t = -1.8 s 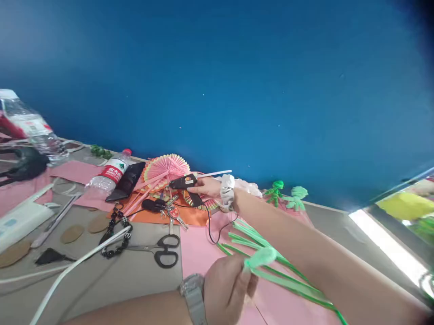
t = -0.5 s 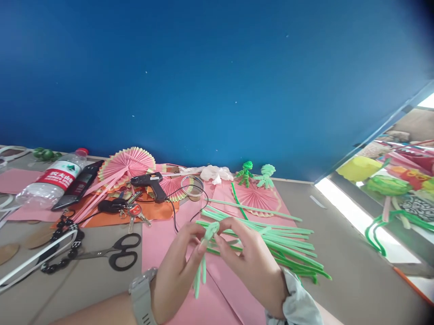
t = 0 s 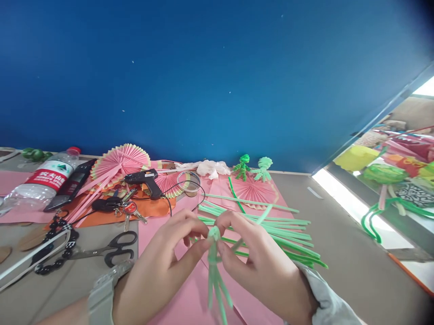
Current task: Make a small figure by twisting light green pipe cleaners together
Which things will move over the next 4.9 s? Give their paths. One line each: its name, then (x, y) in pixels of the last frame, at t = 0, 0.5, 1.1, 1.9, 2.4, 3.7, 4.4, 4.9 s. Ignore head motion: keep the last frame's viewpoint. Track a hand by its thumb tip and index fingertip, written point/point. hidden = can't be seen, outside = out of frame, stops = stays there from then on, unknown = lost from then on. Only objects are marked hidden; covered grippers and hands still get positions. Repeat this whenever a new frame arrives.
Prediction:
light green looped pipe cleaner figure with long ends: (214, 239) (221, 273) (218, 269) (219, 244) (221, 254) (224, 274) (221, 255) (219, 279)
left hand: (208, 238)/(209, 243) (216, 267)/(225, 268) (205, 247)/(211, 268) (207, 254)/(215, 255) (206, 258)/(218, 262) (203, 271)/(212, 283) (202, 258)/(215, 250) (209, 272)/(210, 278)
right hand: (223, 243)/(218, 239) (227, 269)/(229, 266) (228, 262)/(228, 264) (230, 235)/(217, 229) (238, 253)/(233, 253) (232, 272)/(230, 263) (227, 257)/(221, 256) (223, 281)/(222, 277)

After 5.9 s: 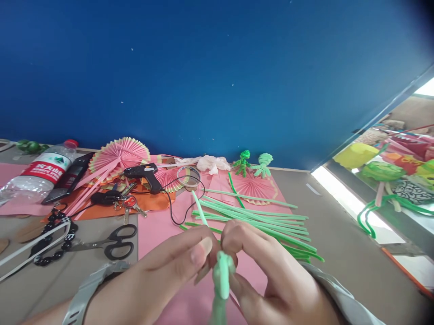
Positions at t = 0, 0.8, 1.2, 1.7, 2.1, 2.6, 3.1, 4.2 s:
light green looped pipe cleaner figure with long ends: (222, 274) (216, 271) (220, 281) (223, 285) (221, 275) (218, 259) (219, 257) (220, 254)
left hand: (205, 248)/(212, 276) (213, 252)/(220, 261) (214, 258)/(217, 265) (221, 262)/(207, 273) (225, 294)/(228, 291) (224, 271)/(209, 279) (224, 284)/(215, 289) (221, 277)/(210, 283)
right hand: (228, 275)/(234, 274) (223, 266)/(227, 266) (221, 258)/(233, 269) (225, 262)/(237, 270) (227, 264)/(239, 277) (215, 263)/(235, 267) (220, 271)/(240, 277) (217, 273)/(242, 274)

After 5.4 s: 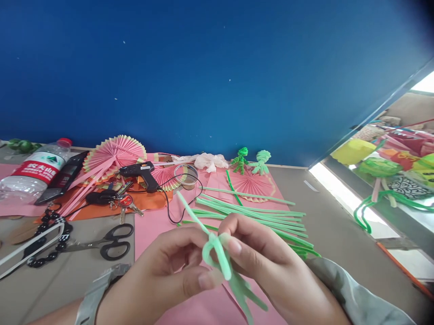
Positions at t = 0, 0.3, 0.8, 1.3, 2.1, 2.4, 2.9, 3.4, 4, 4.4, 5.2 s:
light green looped pipe cleaner figure with long ends: (218, 258) (215, 251) (212, 264) (212, 269) (216, 274) (214, 259) (212, 248) (215, 240) (216, 242) (223, 255) (215, 256)
left hand: (216, 275)/(218, 264) (214, 259)/(216, 256) (204, 253)/(209, 270) (224, 296)/(202, 283) outside/(214, 293) (222, 278)/(220, 267) (216, 276)/(216, 247) (215, 249)/(212, 272) (214, 246)/(206, 284) (220, 259)/(226, 301) (208, 244)/(211, 267)
right hand: (223, 233)/(229, 255) (222, 227)/(230, 248) (223, 241)/(226, 265) (216, 267)/(228, 269) (221, 260)/(229, 270) (219, 236)/(222, 252) (224, 247)/(214, 243) (228, 235)/(226, 244) (227, 247)/(219, 251) (239, 250)/(231, 269) (216, 239)/(225, 255)

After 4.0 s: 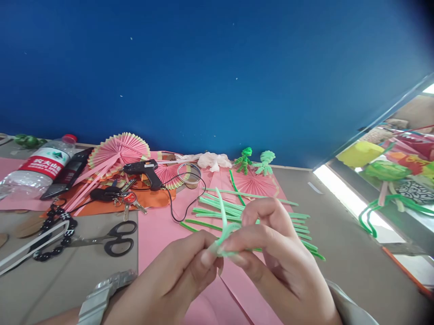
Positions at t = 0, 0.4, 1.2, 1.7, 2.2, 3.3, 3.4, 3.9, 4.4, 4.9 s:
light green looped pipe cleaner figure with long ends: (224, 242) (232, 256) (223, 257) (225, 257) (223, 259) (222, 261) (220, 261) (217, 261) (217, 262) (218, 264)
left hand: (223, 246)/(214, 284) (230, 259)/(234, 302) (215, 244)/(218, 267) (213, 238)/(214, 262) (212, 238)/(220, 266) (211, 240)/(215, 261) (220, 251)/(219, 263) (214, 237)/(215, 257) (214, 238)/(213, 258) (210, 238)/(209, 256)
right hand: (235, 247)/(228, 251) (247, 251)/(240, 269) (224, 239)/(232, 256) (233, 233)/(235, 247) (230, 236)/(233, 249) (230, 239)/(236, 258) (229, 241)/(233, 255) (223, 244)/(228, 257) (220, 245)/(224, 255) (229, 242)/(229, 263)

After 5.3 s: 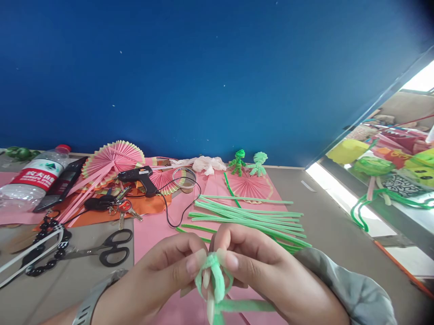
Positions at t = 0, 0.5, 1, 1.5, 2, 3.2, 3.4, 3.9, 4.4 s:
light green looped pipe cleaner figure with long ends: (214, 278) (208, 279) (200, 265) (182, 251) (201, 237) (196, 232) (197, 235) (194, 241) (193, 237)
left hand: (204, 251)/(205, 275) (206, 255)/(209, 278) (198, 236)/(199, 260) (185, 215)/(185, 240) (185, 218)/(193, 220) (200, 223)/(200, 229) (196, 223)/(200, 232) (196, 224)/(198, 235) (193, 220)/(201, 232)
right hand: (219, 249)/(227, 266) (211, 251)/(221, 269) (217, 239)/(218, 248) (220, 274)/(198, 243) (206, 229)/(211, 231) (201, 219)/(202, 228) (201, 221)/(205, 230) (197, 226)/(202, 233) (197, 222)/(200, 231)

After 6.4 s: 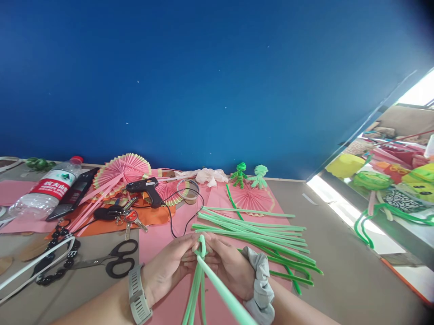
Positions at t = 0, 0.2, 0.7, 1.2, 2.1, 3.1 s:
light green looped pipe cleaner figure with long ends: (201, 250) (199, 252) (206, 255) (209, 255) (214, 245) (202, 234)
right hand: (206, 233)/(209, 251) (205, 234)/(206, 252) (205, 233)/(204, 249) (208, 237)/(211, 248) (213, 229)/(217, 245) (211, 228)/(213, 238)

